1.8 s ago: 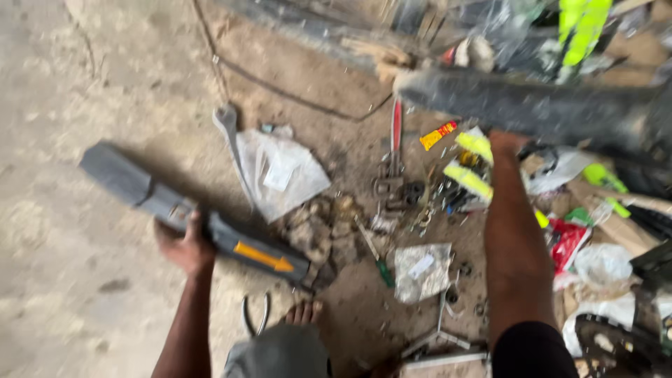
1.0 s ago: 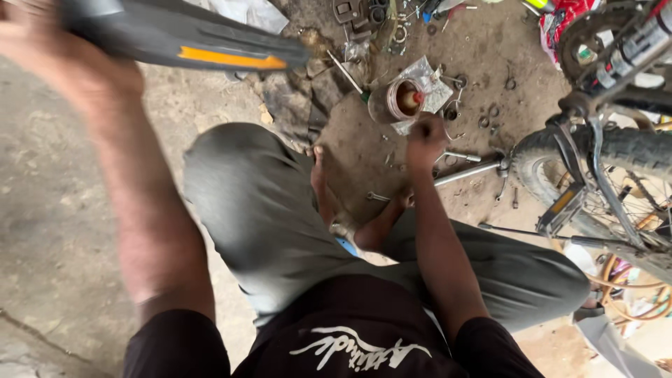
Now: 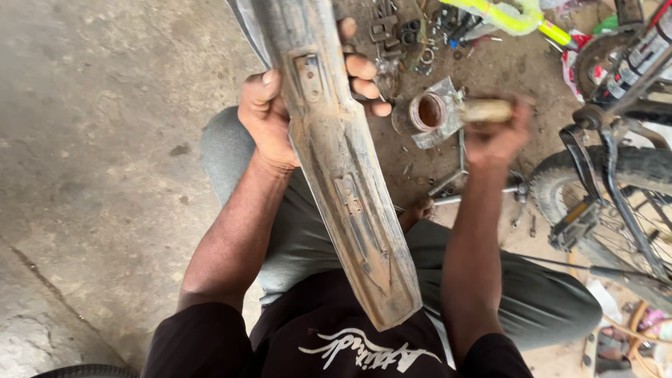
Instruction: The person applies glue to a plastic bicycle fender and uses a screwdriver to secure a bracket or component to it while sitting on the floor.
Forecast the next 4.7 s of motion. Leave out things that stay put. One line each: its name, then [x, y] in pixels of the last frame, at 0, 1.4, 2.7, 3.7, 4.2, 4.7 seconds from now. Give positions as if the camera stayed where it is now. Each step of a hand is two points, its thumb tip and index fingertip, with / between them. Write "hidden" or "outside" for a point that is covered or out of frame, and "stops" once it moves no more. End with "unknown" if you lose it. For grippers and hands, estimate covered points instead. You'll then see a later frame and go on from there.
grey plastic bicycle fender with orange arrow: [328, 131] [364, 136] [365, 135] [365, 132] [368, 136] [369, 137]
squeeze bottle with red nozzle: [483, 110] [400, 96] [395, 92] [400, 91] [414, 79] [410, 78]
left hand: [267, 79]/[347, 35] [309, 57]/[385, 72] [310, 59]/[382, 73] [311, 55]/[376, 65] [308, 60]/[357, 56] [314, 64]/[361, 59]
right hand: [501, 99]/[495, 98] [386, 131]/[426, 71] [377, 124]/[416, 71] [381, 121]/[418, 65] [398, 104]/[437, 50] [392, 99]/[424, 45]

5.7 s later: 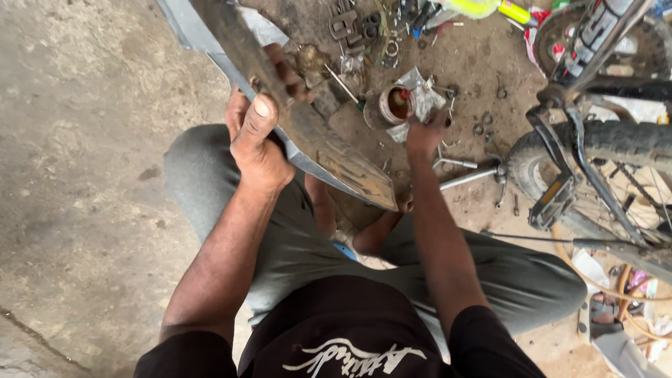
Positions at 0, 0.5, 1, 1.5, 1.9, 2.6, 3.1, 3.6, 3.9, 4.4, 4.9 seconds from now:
grey plastic bicycle fender with orange arrow: [278, 105] [275, 64] [303, 79] [311, 90] [290, 82] [322, 100] [326, 108] [339, 111] [340, 112] [343, 109] [333, 123]
squeeze bottle with red nozzle: [400, 100] [458, 44] stops
small round open jar: [393, 106] [453, 50] [453, 56] stops
long green-handled screwdriver: [346, 88] [346, 88] [346, 88] [353, 90] [357, 92] [440, 197] [430, 209] [444, 212] [431, 209] [436, 197] [461, 217]
left hand: [269, 109]/[276, 56] [316, 96]/[294, 72] [305, 79]/[310, 79] [300, 83]/[316, 88] [279, 75]/[288, 79] [366, 146]/[356, 129] [373, 148]/[358, 133] [375, 155]/[365, 134] [369, 155]/[365, 135] [371, 152]/[366, 129] [380, 172]/[375, 133]
right hand: [410, 110]/[431, 103] [471, 63]/[470, 55] [383, 118]/[385, 103] [349, 121]/[355, 117] [371, 133]/[365, 120] [465, 226]/[476, 199] [474, 248]/[470, 221] [491, 252]/[474, 231] [500, 251]/[464, 220] [486, 225]/[471, 201] [495, 243]/[482, 209]

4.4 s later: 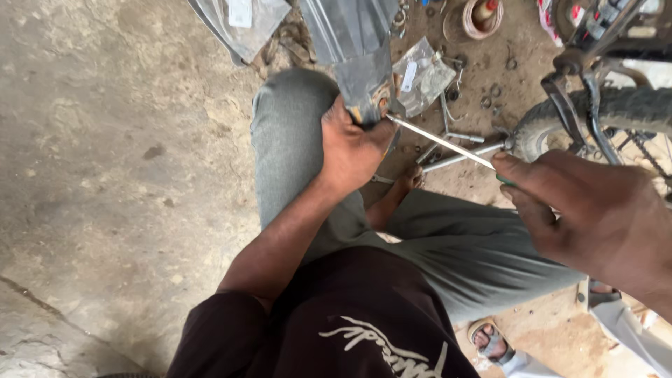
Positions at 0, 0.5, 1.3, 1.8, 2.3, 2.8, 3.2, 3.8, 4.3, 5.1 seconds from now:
grey plastic bicycle fender with orange arrow: [362, 76] [353, 90] [367, 94] [367, 95] [381, 87] [343, 90] [345, 90] [343, 86] [335, 94] [337, 87]
long green-handled screwdriver: [475, 158] [499, 176] [493, 177] [494, 180] [483, 164] [493, 161] [486, 169] [480, 181] [460, 171] [486, 163]
left hand: [391, 122]/[386, 97] [402, 141]/[398, 100] [412, 135]/[408, 108] [408, 135]/[408, 109] [401, 134]/[408, 104] [396, 122]/[390, 91] [400, 125]/[391, 92] [400, 127]/[395, 102] [394, 122]/[386, 99] [398, 115]/[392, 87]
right hand: [513, 194]/[498, 170] [523, 212]/[509, 178] [519, 222]/[516, 182] [515, 221]/[503, 185] [546, 207]/[497, 183] [519, 204]/[502, 158] [502, 206]/[491, 164] [496, 236]/[488, 188] [500, 229]/[481, 173] [519, 191]/[525, 152]

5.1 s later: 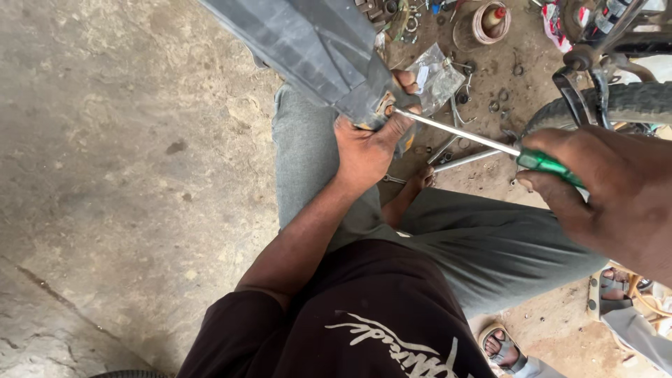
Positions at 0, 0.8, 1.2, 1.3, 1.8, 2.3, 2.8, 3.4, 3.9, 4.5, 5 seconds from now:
grey plastic bicycle fender with orange arrow: [352, 84] [358, 85] [354, 87] [357, 84] [360, 84] [360, 84] [363, 87] [361, 85] [366, 89] [375, 89] [378, 90]
long green-handled screwdriver: [498, 146] [487, 150] [471, 154] [471, 154] [480, 143] [474, 162] [480, 143] [475, 150] [476, 167] [477, 156] [477, 157]
left hand: [411, 110]/[404, 83] [410, 115]/[402, 99] [410, 115]/[403, 98] [412, 116]/[406, 99] [404, 112]/[400, 97] [409, 115]/[404, 95] [406, 116]/[402, 91] [407, 117]/[402, 97] [408, 122]/[409, 99] [408, 126]/[413, 104] [406, 127]/[412, 106]
right hand: [531, 181]/[536, 143] [542, 193]/[515, 163] [512, 200]/[493, 160] [502, 202]/[494, 160] [531, 166]/[508, 129] [506, 187]/[499, 177] [536, 196]/[501, 153] [543, 198]/[501, 168] [515, 211]/[498, 181] [521, 199]/[509, 168] [517, 199]/[504, 174]

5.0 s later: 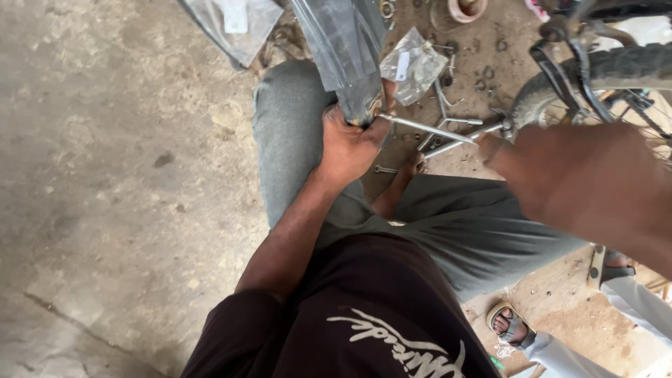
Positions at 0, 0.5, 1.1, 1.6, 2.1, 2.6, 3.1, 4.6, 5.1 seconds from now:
grey plastic bicycle fender with orange arrow: [354, 82] [353, 75] [348, 80] [347, 80] [340, 67] [348, 78] [352, 79] [349, 113] [345, 88]
long green-handled screwdriver: [460, 138] [462, 128] [461, 118] [461, 123] [460, 125] [477, 129] [470, 142] [425, 112] [392, 137]
left hand: [386, 115]/[390, 94] [384, 115]/[387, 89] [383, 111]/[383, 90] [389, 113]/[389, 91] [383, 112]/[384, 90] [388, 113]/[388, 90] [386, 114]/[385, 86] [356, 115]/[348, 114] [341, 82]/[345, 76]
right hand: [505, 176]/[490, 152] [499, 162]/[495, 137] [514, 140]/[488, 108] [513, 145]/[490, 111] [507, 147]/[485, 113] [517, 146]/[519, 124] [519, 161]/[497, 126] [436, 121]/[430, 112] [437, 140]/[437, 128]

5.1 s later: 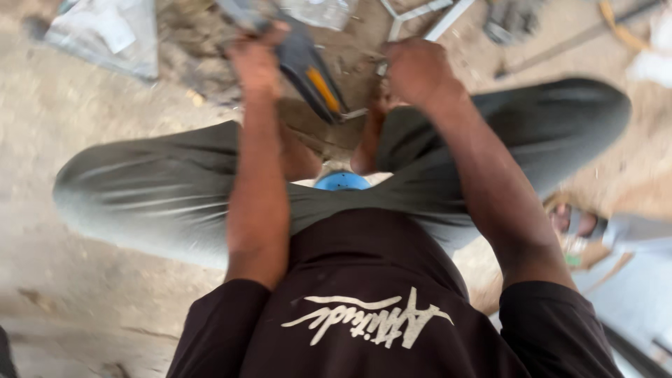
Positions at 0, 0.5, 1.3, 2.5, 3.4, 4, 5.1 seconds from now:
grey plastic bicycle fender with orange arrow: [278, 42] [224, 51] [214, 20] [121, 71] [246, 36] [250, 67] [250, 67]
long green-handled screwdriver: [329, 96] [242, 185] hidden hidden hidden hidden hidden
red screwdriver: hidden [482, 186] [460, 155] [269, 143] [240, 56] [230, 50] [292, 103]
left hand: [270, 37]/[273, 27] [227, 49]/[227, 48] [229, 33]/[212, 21] [188, 98]/[161, 84] [277, 57]/[272, 61] [182, 1]/outside [299, 108]/[303, 108]
right hand: [390, 79]/[388, 63] [281, 221]/[258, 180] [445, 162]/[449, 152] [334, 186]/[330, 139] [295, 77]/[274, 79] [282, 77]/[264, 84] [333, 113]/[327, 96]

